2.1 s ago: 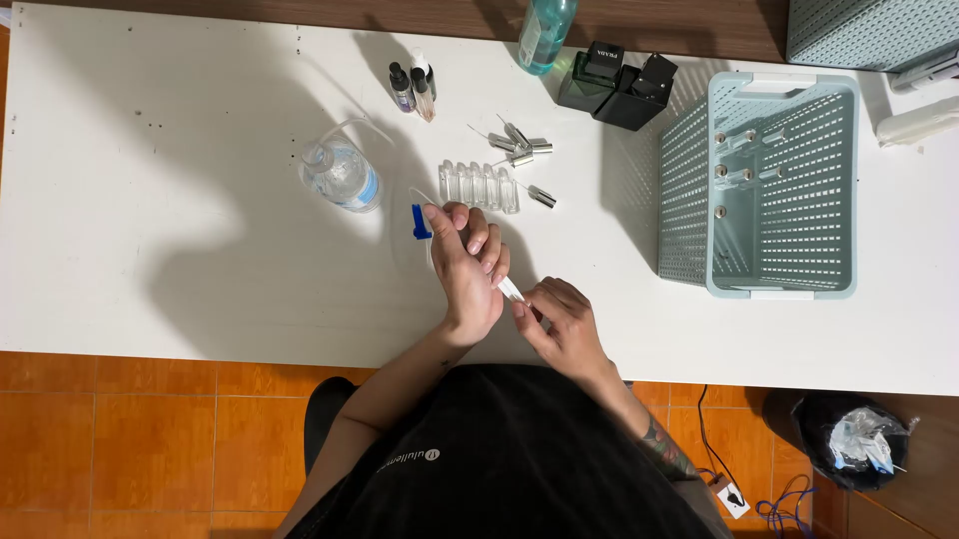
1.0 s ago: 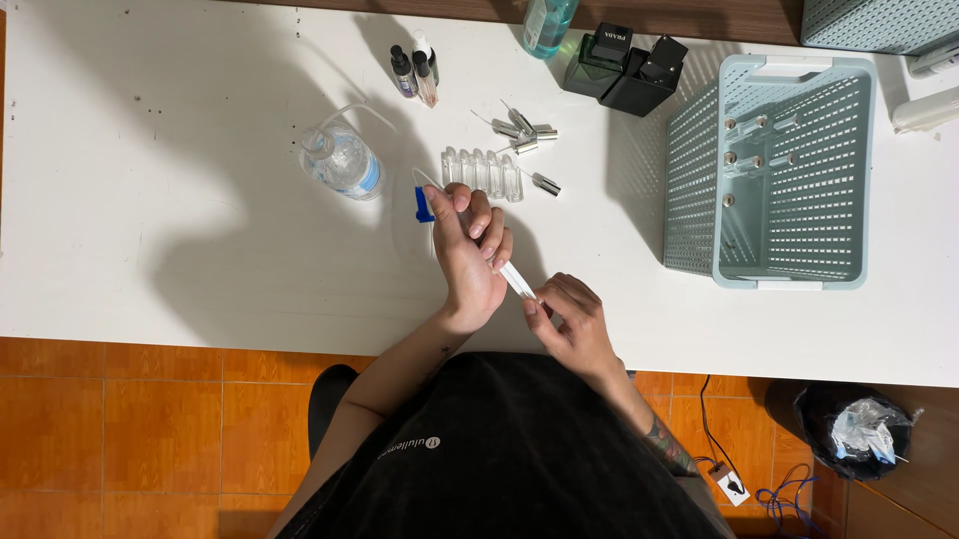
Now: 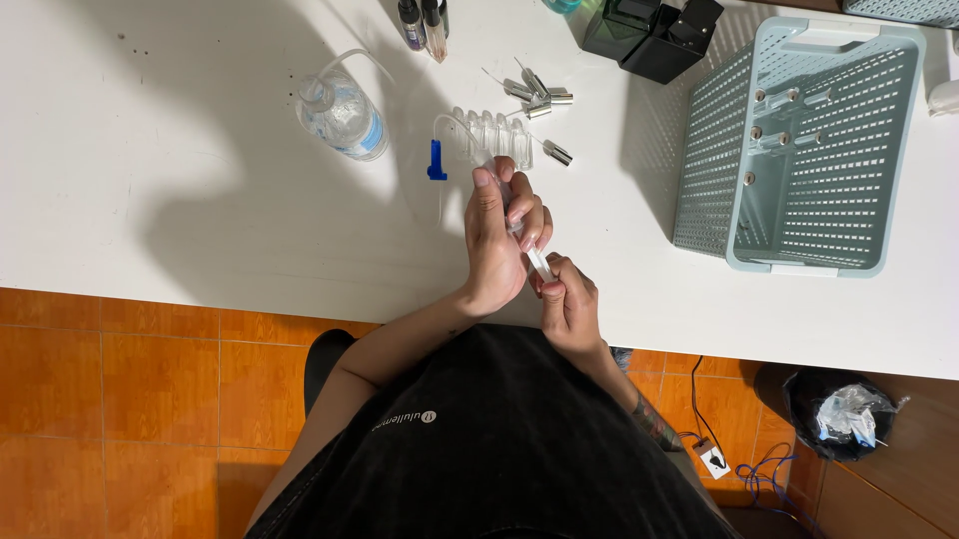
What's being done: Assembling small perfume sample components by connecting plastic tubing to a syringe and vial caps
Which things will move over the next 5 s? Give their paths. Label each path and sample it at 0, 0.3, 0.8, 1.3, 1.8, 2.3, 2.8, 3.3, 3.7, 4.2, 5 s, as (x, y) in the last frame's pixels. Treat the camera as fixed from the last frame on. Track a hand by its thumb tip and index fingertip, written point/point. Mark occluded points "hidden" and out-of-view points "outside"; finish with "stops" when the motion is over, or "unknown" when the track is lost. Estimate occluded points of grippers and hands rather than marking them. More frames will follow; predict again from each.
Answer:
clear plastic syringe: (521, 237) (523, 239) (523, 239) (524, 239) (618, 199) (665, 167) (655, 181) (652, 187) (664, 184) (659, 156) (761, 154)
clear tubing with blue clamp: (436, 160) (439, 165) (437, 165) (439, 166) (476, 219) (485, 229) (498, 232) (495, 234) (494, 233) (479, 230) (489, 223)
left hand: (474, 177)/(512, 177) (479, 180)/(516, 180) (482, 186)/(518, 186) (481, 186)/(517, 187) (572, 200)/(587, 171) (571, 230)/(581, 199) (604, 229)/(586, 240) (602, 235)/(583, 250) (602, 238)/(577, 256) (596, 225)/(585, 207) (590, 241)/(595, 266)
right hand: (555, 284)/(541, 291) (552, 284)/(540, 289) (550, 282)/(538, 288) (552, 279)/(538, 284) (618, 205)/(617, 167) (667, 179)/(675, 107) (723, 141)/(679, 133) (720, 139)/(682, 147) (736, 137)/(692, 137) (663, 169)/(644, 120) (748, 178)/(736, 139)

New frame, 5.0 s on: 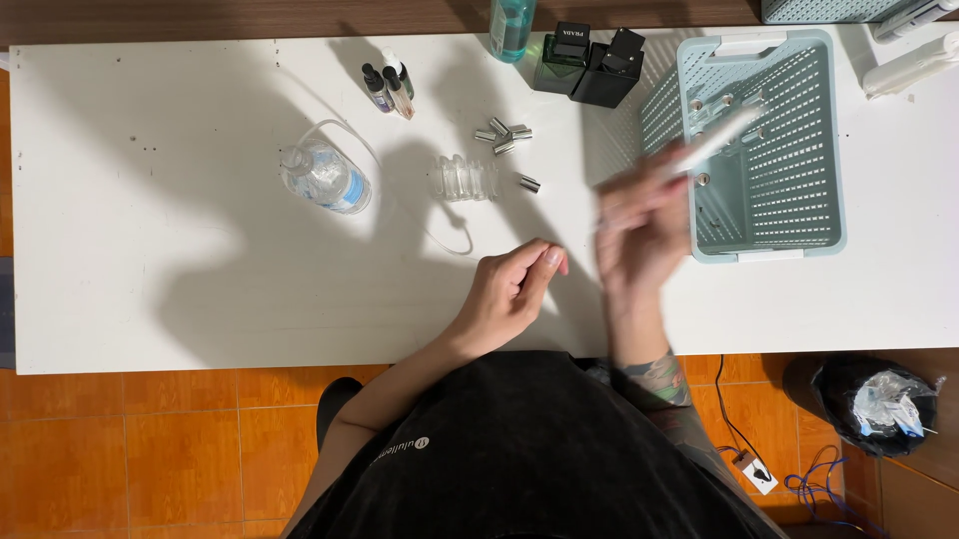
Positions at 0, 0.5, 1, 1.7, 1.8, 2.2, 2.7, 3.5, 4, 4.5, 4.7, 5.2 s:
clear plastic syringe: (692, 156) (552, 211) (521, 222) (527, 228) (527, 228) (524, 239) (516, 246) (607, 223) (622, 236) (599, 247) stops
clear tubing with blue clamp: (458, 252) (417, 208) (485, 230) (489, 240) (489, 241) (492, 251) (493, 271) (463, 278) (431, 261) stops
small clear glass vial: (439, 178) (439, 178) (439, 178) (439, 178) (439, 178) (439, 178) (439, 178) (439, 178) (439, 178) (433, 179) (428, 184) (426, 201)
left hand: (551, 254)/(561, 277) (473, 206)/(504, 211) (435, 190)/(463, 161) (485, 235)/(496, 220) (485, 236)/(496, 221) (488, 245)/(498, 235) (496, 272)/(500, 264) (456, 280)/(468, 264) (463, 249)/(456, 217) (454, 205)/(437, 159) (452, 208)/(436, 164) (448, 220)/(418, 174)
right hand: (686, 178)/(668, 146) (520, 240)/(523, 193) (490, 253)/(492, 230) (492, 253)/(490, 241) (491, 254)/(489, 241) (490, 259)/(488, 246) (488, 275)/(490, 262) (594, 238)/(593, 221) (603, 237)/(610, 225) (586, 264)/(589, 241) (579, 277)/(585, 239) (612, 309)/(588, 234)

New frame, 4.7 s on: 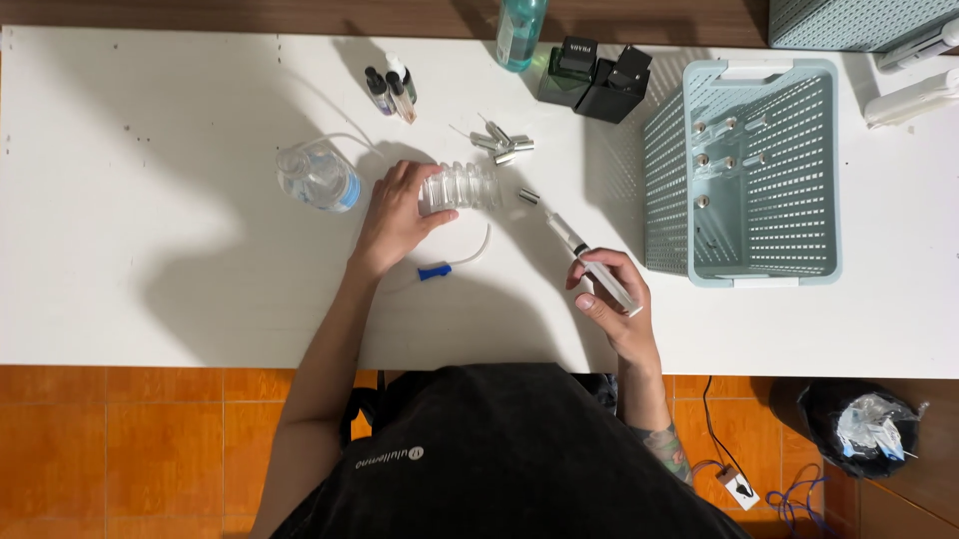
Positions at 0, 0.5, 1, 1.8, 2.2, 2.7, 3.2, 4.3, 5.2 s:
clear plastic syringe: (595, 266) (596, 264) (603, 270) (615, 270) (615, 268) (615, 269) (614, 266) (607, 266) (600, 260)
small clear glass vial: (429, 190) (425, 210) (460, 234) (491, 250) (496, 260) stops
left hand: (451, 217)/(438, 171) (447, 230)/(419, 182) (477, 245)/(471, 215) (508, 262)/(509, 236) (514, 271)/(510, 245) stops
right hand: (576, 295)/(584, 257) (607, 331)/(588, 253) (652, 353)/(589, 256) (732, 297)/(605, 265) (727, 282)/(602, 261) (732, 274)/(609, 263) (721, 270)/(615, 264) (702, 264)/(618, 265) (690, 254)/(614, 256)

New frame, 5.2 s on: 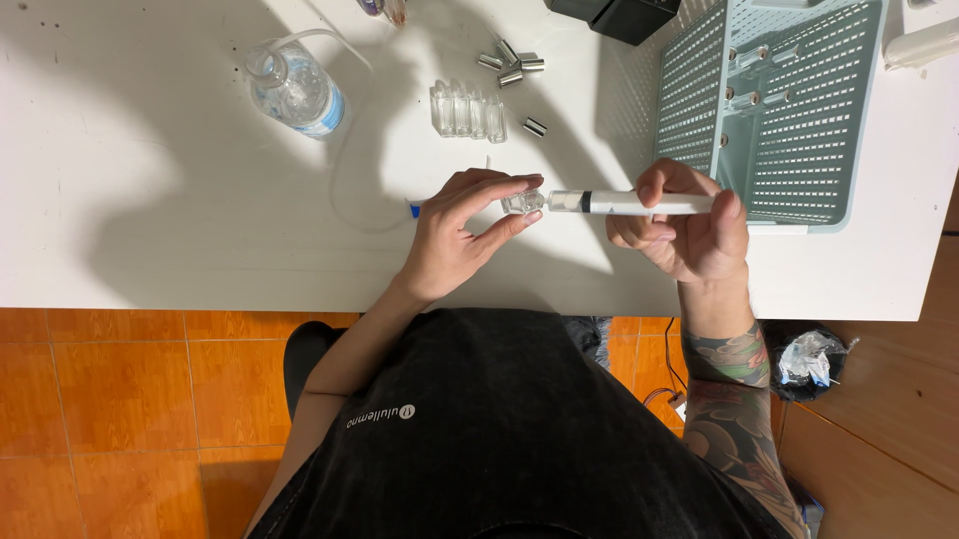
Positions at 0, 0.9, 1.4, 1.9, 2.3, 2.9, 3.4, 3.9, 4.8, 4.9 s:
clear plastic syringe: (629, 202) (277, 53) (239, 54) (241, 62) (269, 66) (589, 137) hidden hidden hidden hidden
small clear glass vial: (521, 202) (457, 213) (458, 215) (457, 219) (456, 213) (424, 196) (431, 200) (460, 198) (505, 198) (506, 200)
silver spray cap: (535, 127) (535, 127) (535, 127) (535, 127) (535, 127) (535, 127) (535, 127) (550, 138) (545, 200) (534, 208)
left hand: (533, 217)/(532, 187) (477, 221)/(474, 193) (476, 224)/(474, 198) (477, 226)/(477, 198) (471, 218)/(468, 197) (438, 206)/(426, 181) (448, 211)/(435, 186) (478, 212)/(467, 183) (517, 214)/(512, 183) (515, 216)/(510, 186)
right hand: (734, 198)/(645, 198) (304, 11)/(268, 42) (255, 16)/(242, 54) (245, 29)/(241, 60) (270, 54)/(256, 66) (569, 176)/(575, 150) (558, 172)/(574, 129) (545, 149)/(550, 131) (552, 195)/(535, 184) (547, 205)/(527, 196)

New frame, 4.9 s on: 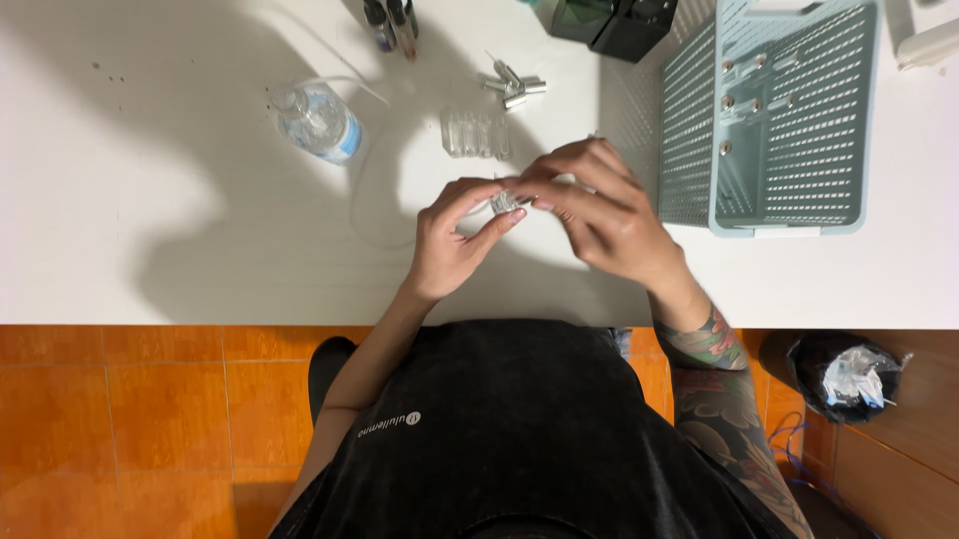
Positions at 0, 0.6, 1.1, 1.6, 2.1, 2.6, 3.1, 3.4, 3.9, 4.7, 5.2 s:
clear plastic syringe: hidden hidden hidden hidden hidden (618, 155) (618, 155) (618, 155) (618, 155) (595, 161) (576, 201)
clear tubing with blue clamp: (405, 246) (405, 246) (405, 246) (405, 246) (405, 246) (405, 246) (405, 246) (405, 246) (405, 246) (471, 212) (482, 206)
small clear glass vial: (505, 201) (509, 212) (513, 213) (513, 213) (511, 215) (521, 216) (776, 136) (751, 142) (739, 145) (746, 150) (746, 150)
silver spray cap: (523, 199) (525, 214) (532, 208) (533, 210) (527, 212) (540, 210) (811, 132) (791, 135) (771, 146) (758, 149) (758, 149)
left hand: (515, 216)/(508, 187) (521, 225)/(518, 199) (526, 227)/(525, 202) (522, 228)/(521, 200) (522, 228)/(516, 203) (527, 231)/(526, 202) (456, 218)/(434, 169) (424, 208)/(404, 173) (449, 208)/(443, 176) (474, 215)/(479, 200) (491, 202)/(495, 197)
right hand: (538, 198)/(519, 191) (530, 218)/(519, 214) (527, 233)/(525, 192) (523, 239)/(531, 174) (533, 223)/(516, 198) (535, 224)/(531, 204) (792, 138)/(820, 120) (786, 140)/(778, 134) (760, 154)/(751, 132) (576, 177)/(611, 143) (574, 211)/(566, 182)

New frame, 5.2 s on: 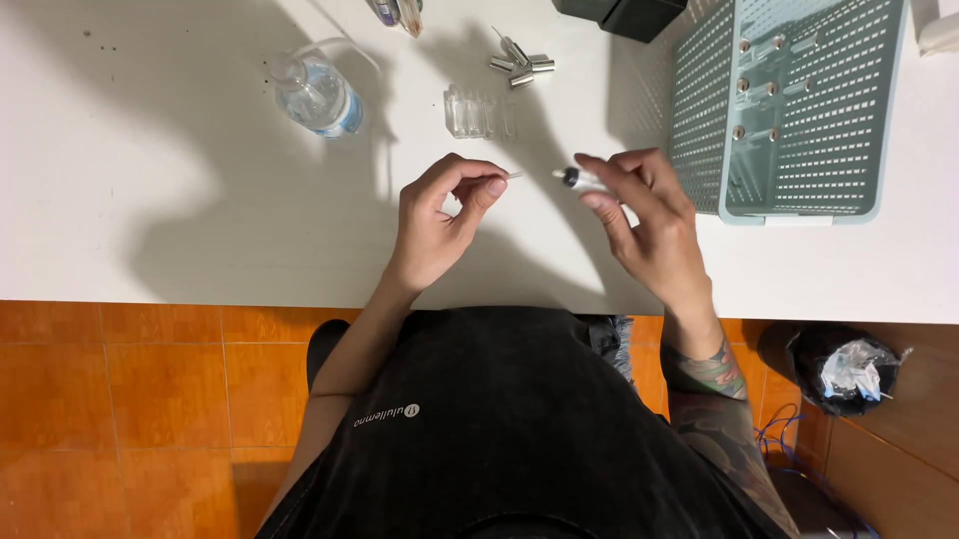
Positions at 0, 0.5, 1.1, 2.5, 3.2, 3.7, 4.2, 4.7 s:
clear plastic syringe: (590, 183) (573, 197) (576, 204) (568, 218) (576, 231) (623, 213) stops
clear tubing with blue clamp: (503, 177) (514, 195) (525, 203) (518, 218) (502, 224) (481, 210) (482, 201) (481, 199)
left hand: (502, 182)/(506, 177) (507, 198)/(514, 191) (512, 202)/(521, 193) (508, 221)/(523, 208) (521, 236)/(523, 216) (496, 220)/(502, 206) (493, 211)/(501, 195) (484, 215)/(496, 182)
right hand: (587, 194)/(581, 163) (570, 204)/(564, 182) (574, 210)/(572, 194) (560, 227)/(558, 204) (571, 238)/(565, 214) (611, 220)/(608, 196) (612, 215)/(609, 191) (610, 213)/(608, 188)

